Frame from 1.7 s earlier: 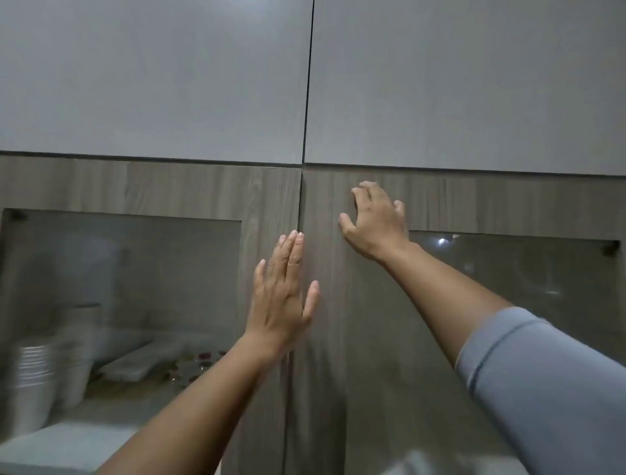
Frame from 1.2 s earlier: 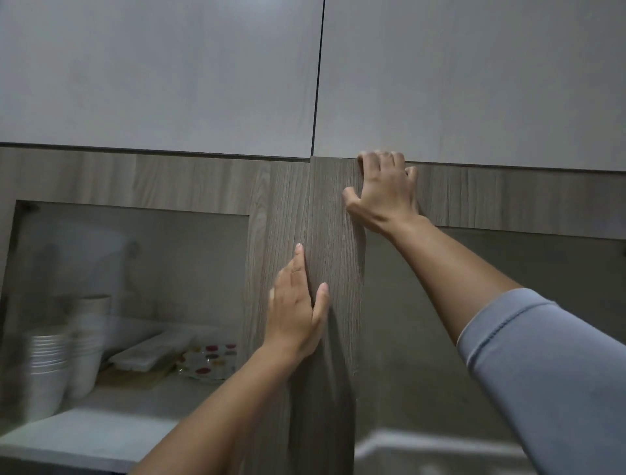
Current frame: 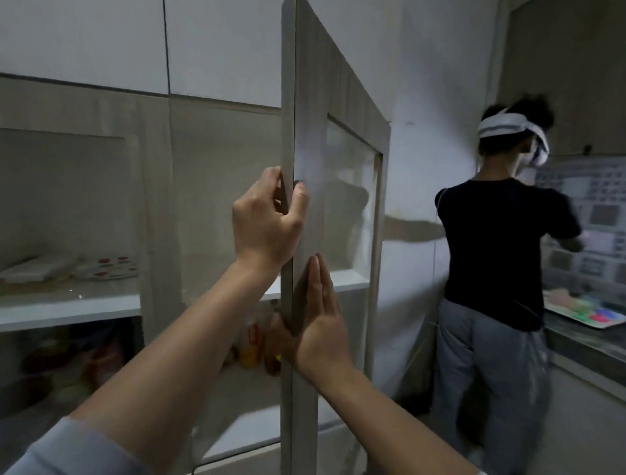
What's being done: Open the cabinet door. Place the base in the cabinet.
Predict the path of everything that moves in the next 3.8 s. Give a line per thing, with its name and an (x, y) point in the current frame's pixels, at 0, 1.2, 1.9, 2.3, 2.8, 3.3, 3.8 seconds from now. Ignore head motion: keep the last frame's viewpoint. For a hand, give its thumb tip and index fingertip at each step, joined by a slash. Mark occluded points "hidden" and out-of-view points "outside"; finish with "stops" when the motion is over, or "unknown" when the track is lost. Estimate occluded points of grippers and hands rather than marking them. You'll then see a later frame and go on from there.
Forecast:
glass-panel cabinet door: (340, 279) (507, 272) (521, 289) stops
left hand: (296, 180)/(290, 193) outside (596, 256)/(580, 225) (441, 281)/(418, 258) (204, 317)/(177, 300) outside outside
right hand: (269, 312)/(315, 256) outside outside (501, 336)/(507, 314) (277, 347)/(279, 325) outside outside

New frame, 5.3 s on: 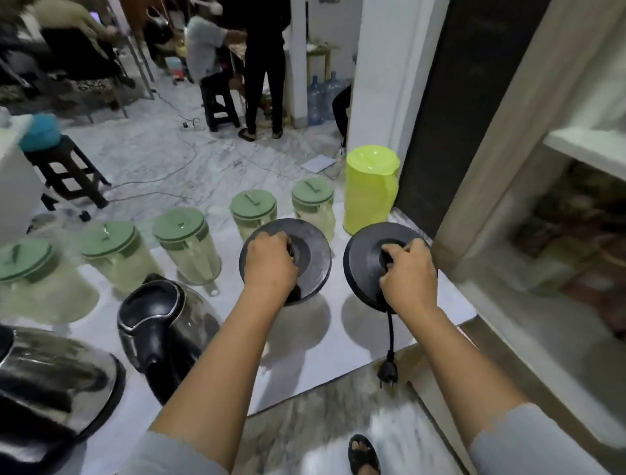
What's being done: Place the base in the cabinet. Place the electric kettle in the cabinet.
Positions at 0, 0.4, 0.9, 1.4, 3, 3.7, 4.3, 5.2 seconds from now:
round gray-black kettle base: (287, 261) (344, 244) hidden hidden hidden hidden hidden hidden
round black kettle base: (387, 265) (524, 307) hidden hidden hidden hidden hidden hidden
left hand: (285, 257)/(286, 245) (334, 239)/(345, 211) unknown
right hand: (392, 270)/(386, 249) (547, 324)/(545, 277) unknown

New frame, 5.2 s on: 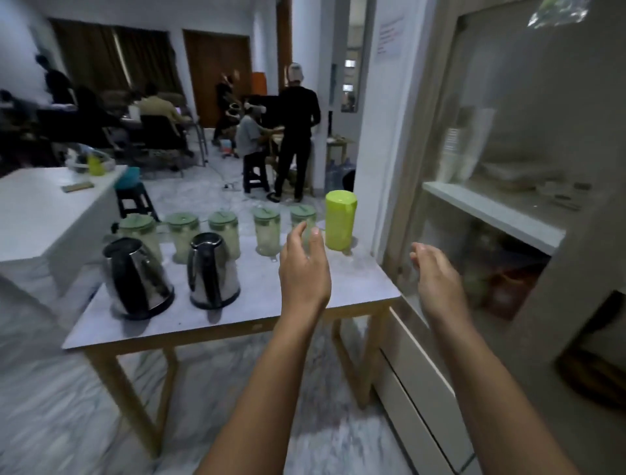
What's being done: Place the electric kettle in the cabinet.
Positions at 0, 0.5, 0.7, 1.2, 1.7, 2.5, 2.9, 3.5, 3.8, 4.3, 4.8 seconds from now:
steel electric kettle with black lid: (137, 278) (137, 278) (137, 278) (135, 270) (142, 274) (153, 237) (246, 234) (531, 308) outside outside outside
steel electric kettle with silver-rimmed lid: (212, 270) (212, 270) (212, 270) (209, 266) (214, 267) (223, 250) (309, 274) outside hidden hidden hidden
left hand: (317, 225)/(309, 216) (93, 226)/(97, 226) (82, 243)/(83, 245) (113, 258)/(108, 266) (137, 257)/(133, 268) (129, 203)/(129, 214) (220, 198)/(212, 211) (510, 244)/(483, 272) outside outside outside
right hand: (424, 244)/(411, 242) (205, 230)/(206, 232) (179, 245)/(190, 247) (191, 257)/(210, 256) (197, 257)/(200, 264) (201, 230)/(197, 236) (283, 255)/(276, 266) outside unknown

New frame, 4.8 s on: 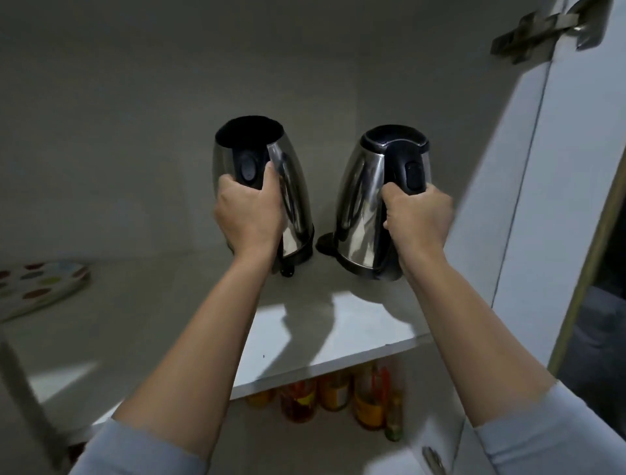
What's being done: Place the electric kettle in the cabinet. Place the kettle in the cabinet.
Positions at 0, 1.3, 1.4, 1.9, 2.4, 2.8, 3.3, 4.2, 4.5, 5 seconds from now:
steel electric kettle with black lid: (262, 191) (287, 203) (286, 203) (288, 206) (278, 211) stops
steel electric kettle with silver-rimmed lid: (382, 201) (377, 164) (378, 165) (387, 163) (389, 383) stops
left hand: (264, 157)/(250, 177) (300, 169)/(283, 181) (300, 170)/(285, 182) (304, 178)/(283, 187) (285, 190)/(278, 191) (220, 261)/(211, 250) unknown
right hand: (385, 188)/(390, 202) (352, 183)/(356, 192) (351, 183)/(355, 192) (353, 185)/(366, 181) (354, 209)/(362, 197) (323, 265)/(329, 245) (124, 450)/(132, 388) unknown

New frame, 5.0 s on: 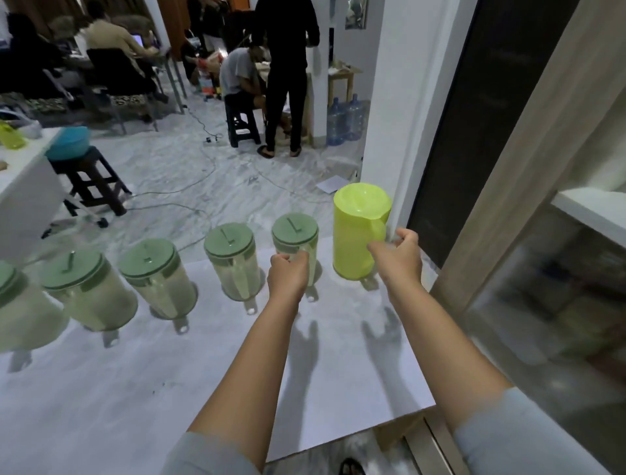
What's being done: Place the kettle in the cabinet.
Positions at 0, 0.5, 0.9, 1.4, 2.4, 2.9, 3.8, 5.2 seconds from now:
lime green plastic pitcher: (359, 231) (360, 225) (363, 246) (386, 273) hidden hidden hidden hidden
left hand: (304, 250)/(293, 262) (313, 245)/(297, 261) (298, 219)/(297, 241) (282, 202)/(283, 234) unknown
right hand: (370, 241)/(394, 228) (364, 231)/(370, 236) (368, 207)/(371, 221) (410, 229)/(409, 250) unknown

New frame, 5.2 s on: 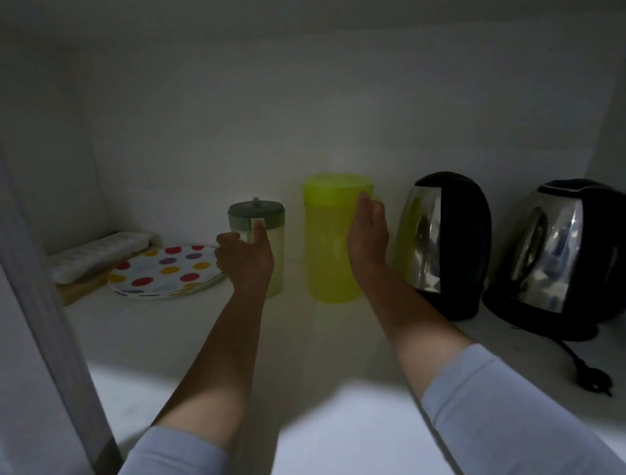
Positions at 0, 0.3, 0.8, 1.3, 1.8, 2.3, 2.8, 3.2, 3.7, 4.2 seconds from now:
lime green plastic pitcher: (335, 237) (329, 248) stops
left hand: (258, 219)/(235, 237) (260, 232)/(248, 237) (296, 368)/(293, 342) unknown
right hand: (365, 194)/(353, 209) (396, 222)/(376, 223) (483, 438)/(458, 388) unknown

